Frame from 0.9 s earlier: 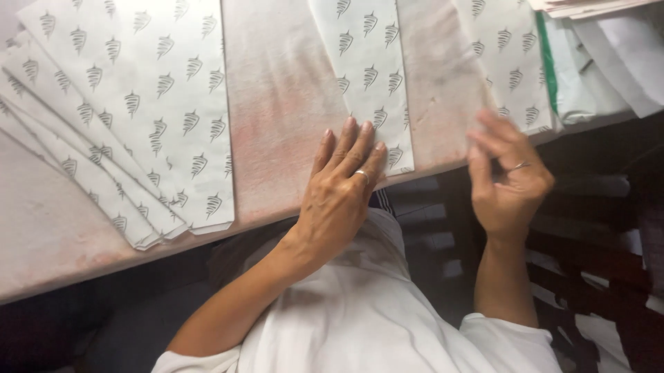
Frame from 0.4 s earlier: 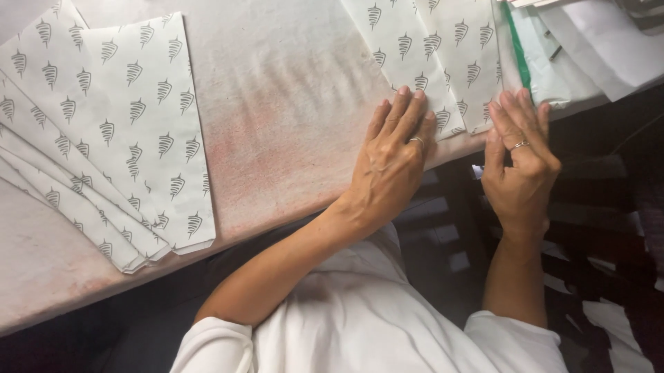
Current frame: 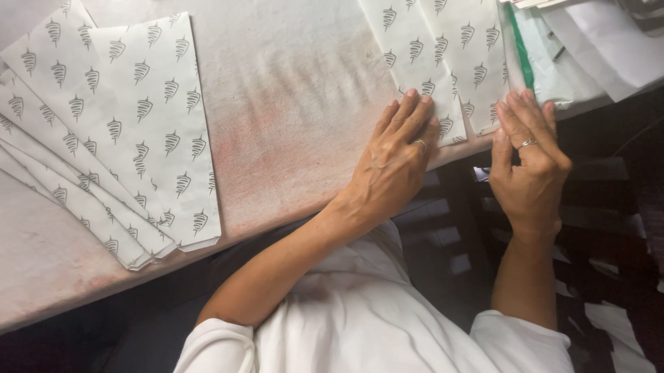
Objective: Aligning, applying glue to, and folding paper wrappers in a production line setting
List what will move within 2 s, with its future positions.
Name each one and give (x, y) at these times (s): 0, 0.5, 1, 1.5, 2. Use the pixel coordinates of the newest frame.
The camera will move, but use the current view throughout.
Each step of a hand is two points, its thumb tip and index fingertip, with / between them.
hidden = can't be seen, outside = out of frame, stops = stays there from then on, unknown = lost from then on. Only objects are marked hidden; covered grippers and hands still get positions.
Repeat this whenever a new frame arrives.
narrow folded white leaf-print wrapper: (417, 60) (421, 61) (401, 62) stops
wide white leaf-print wrapper: (162, 130) (162, 130) (162, 130) (201, 124) (202, 135)
left hand: (417, 140)/(432, 121) (435, 143)/(439, 123) (404, 159)/(409, 123) (279, 154)/(249, 120) (220, 194)/(203, 157)
right hand: (506, 122)/(498, 104) (483, 126)/(484, 104) (496, 125)/(493, 102) (369, 180)/(366, 153) (269, 222)/(249, 200)

